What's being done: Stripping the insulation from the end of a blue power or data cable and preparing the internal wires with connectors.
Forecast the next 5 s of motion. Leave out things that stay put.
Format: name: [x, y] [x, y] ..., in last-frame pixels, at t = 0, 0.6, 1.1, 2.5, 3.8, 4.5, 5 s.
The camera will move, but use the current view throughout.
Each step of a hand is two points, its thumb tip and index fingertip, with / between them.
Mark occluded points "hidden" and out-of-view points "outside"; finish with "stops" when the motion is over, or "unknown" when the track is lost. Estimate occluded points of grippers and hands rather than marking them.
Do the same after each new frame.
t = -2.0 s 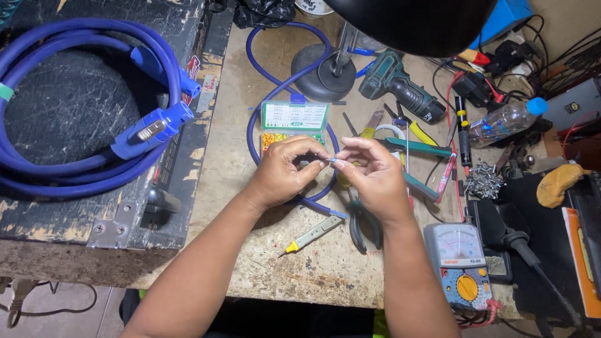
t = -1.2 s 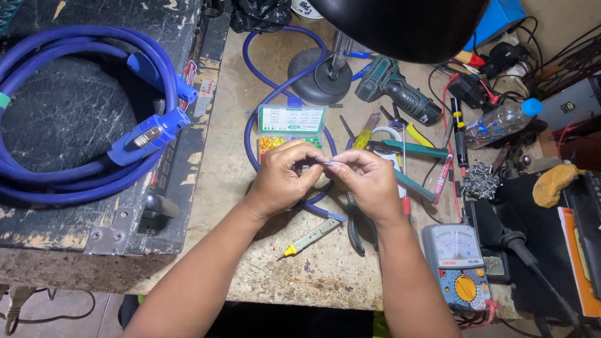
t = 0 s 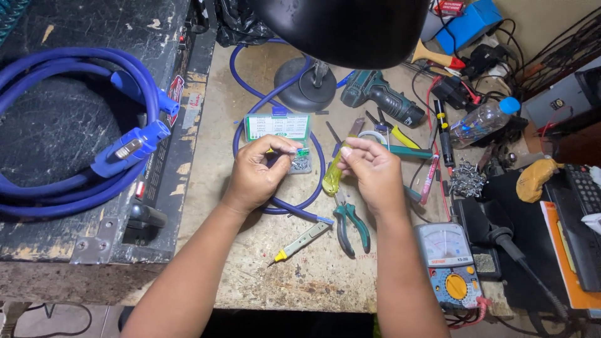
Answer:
short blue wire with ferrule: [293, 151] [273, 132] [266, 127] [265, 126] [293, 153] [284, 145] [292, 160]
green-handled wire stripper and crimper: [399, 156] [399, 156] [399, 156] [368, 150] [216, 229] [288, 202] [300, 203]
left hand: [293, 155]/[295, 153] [273, 136]/[270, 131] [269, 132]/[263, 128] [268, 133]/[263, 127] [295, 160]/[289, 155] [283, 152]/[275, 145] [291, 165]/[284, 160]
right hand: [344, 150]/[347, 139] [366, 158]/[376, 146] [388, 188]/[399, 178] [374, 165]/[386, 155] [339, 261]/[327, 235] [353, 212]/[360, 178] [352, 219]/[369, 175]

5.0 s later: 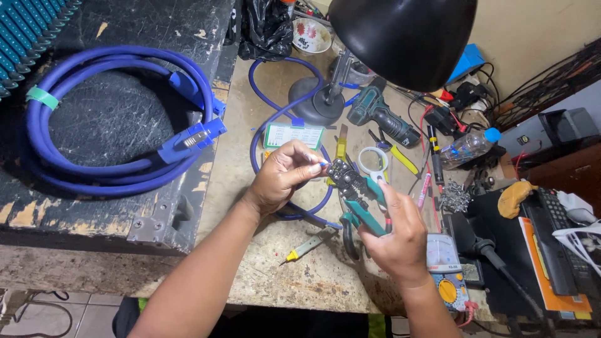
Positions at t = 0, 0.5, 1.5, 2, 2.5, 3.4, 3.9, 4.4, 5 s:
short blue wire with ferrule: [319, 164] [317, 167] [319, 169] [317, 165] [317, 167] [317, 170] [321, 191] [322, 196] [324, 202]
green-handled wire stripper and crimper: [358, 192] [352, 192] [354, 193] [350, 192] [352, 196] [354, 197] [355, 207] [355, 213] [356, 219]
left hand: [318, 169]/[313, 164] [318, 170]/[313, 164] [319, 173]/[315, 166] [322, 166]/[317, 162] [322, 170]/[317, 165] [321, 175]/[316, 169] [321, 191]/[324, 187] [320, 207]/[324, 206] [320, 216]/[323, 217]
right hand: [365, 222]/[384, 183] [358, 225]/[375, 182] [362, 224]/[375, 183] [359, 223]/[365, 183] [365, 223]/[374, 179] [360, 223]/[370, 187] [372, 227]/[375, 184] [375, 228]/[376, 186] [376, 231]/[373, 189]

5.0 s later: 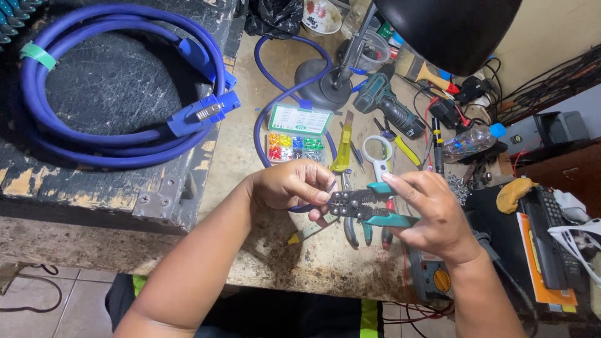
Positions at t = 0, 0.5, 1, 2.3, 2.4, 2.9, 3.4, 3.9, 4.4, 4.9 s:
short blue wire with ferrule: [332, 188] [333, 187] [336, 186] [329, 145] [327, 143] [323, 136] [322, 130] [305, 122] stops
green-handled wire stripper and crimper: [366, 206] [369, 205] [372, 206] [374, 167] [371, 166] [374, 168] [419, 163] stops
yellow utility knife: [344, 146] [344, 146] [344, 146] [344, 146] [344, 146] [344, 146] [344, 146] [344, 146] [361, 137] [383, 128]
left hand: [327, 202]/[330, 203] [331, 200]/[333, 203] [333, 198]/[336, 202] [333, 150]/[342, 136] [331, 149]/[341, 139] [327, 140]/[326, 130] [326, 136]/[320, 124] [301, 126]/[300, 119] [296, 125]/[297, 119] [300, 128]/[302, 120]
right hand: [381, 219]/[383, 176] [384, 218]/[383, 183] [382, 223]/[381, 182] [360, 191]/[395, 167] [360, 193]/[394, 168] [357, 191]/[394, 165] [334, 154]/[338, 140] [393, 158]/[402, 149] [331, 157]/[342, 144] [379, 150]/[377, 143]

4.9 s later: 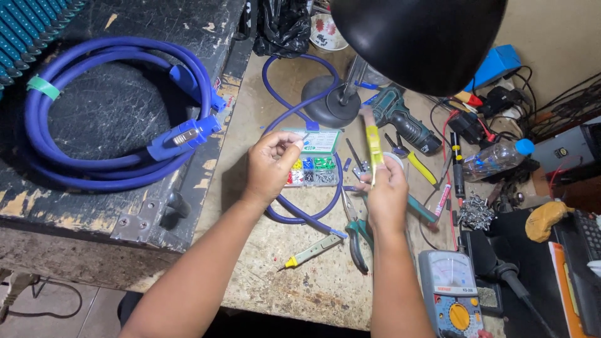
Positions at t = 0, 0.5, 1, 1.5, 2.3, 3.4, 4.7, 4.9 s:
yellow utility knife: [374, 146] [369, 150] [321, 166] [322, 166] [320, 165] [320, 166] [312, 170] [315, 171]
right hand: [383, 168]/[382, 160] [368, 170]/[367, 158] [325, 181]/[328, 161] [326, 180]/[330, 160] [330, 180]/[332, 159] [328, 181]/[329, 160] [316, 187]/[319, 166] [318, 187]/[322, 168]

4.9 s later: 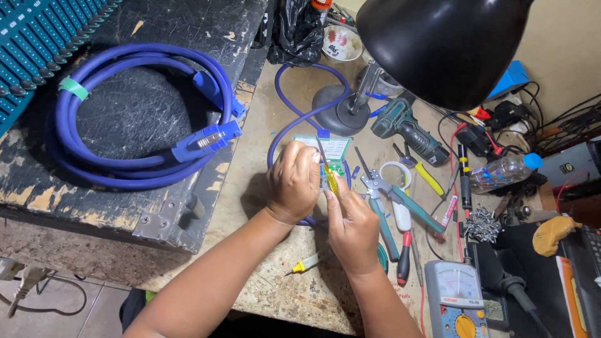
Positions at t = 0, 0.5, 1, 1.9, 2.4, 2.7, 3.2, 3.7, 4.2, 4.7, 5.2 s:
short blue wire with ferrule: [316, 154] [330, 168] [344, 182] [353, 184] [352, 191] [353, 187] [347, 183] [331, 167] stops
yellow utility knife: [331, 177] [357, 179] [390, 181] [395, 183] [391, 180] [397, 180] [397, 180] [362, 174] [347, 180] [344, 175] [381, 175]
left hand: [316, 155]/[316, 154] [315, 157]/[316, 161] [345, 180]/[343, 181] [350, 186]/[351, 183] [351, 189]/[353, 187] [352, 190]/[354, 186] [345, 183]/[347, 182] [332, 167]/[335, 165] stops
right hand: [329, 194]/[333, 175] [331, 195]/[333, 175] [348, 186]/[348, 178] [360, 183]/[355, 183] [359, 187]/[354, 182] [359, 186]/[355, 180] [357, 185]/[352, 178] [362, 189]/[355, 179] [342, 188]/[343, 174] [340, 188]/[341, 173] [373, 182]/[379, 169]

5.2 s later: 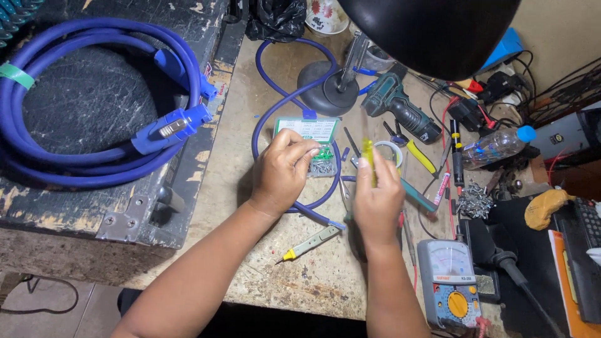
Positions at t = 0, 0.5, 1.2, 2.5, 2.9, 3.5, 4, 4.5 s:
short blue wire with ferrule: [316, 150] [329, 167] [335, 168] [332, 168] [338, 170] [332, 167] [267, 125] [273, 131]
yellow utility knife: [368, 158] [356, 163] [356, 163] [356, 163] [356, 163] [356, 163] [356, 163] hidden
left hand: [315, 150]/[318, 147] [329, 166]/[330, 165] [332, 166]/[333, 171] [330, 166]/[329, 168] [333, 169]/[334, 170] [332, 166]/[331, 167] [276, 127]/[270, 118] [282, 132]/[277, 118]
right hand: [362, 164]/[368, 150] [332, 171]/[333, 166] [347, 166]/[332, 186] [345, 167]/[344, 167] [352, 162]/[337, 179] [397, 153]/[379, 183] [369, 163]/[371, 154] [327, 164]/[324, 154]

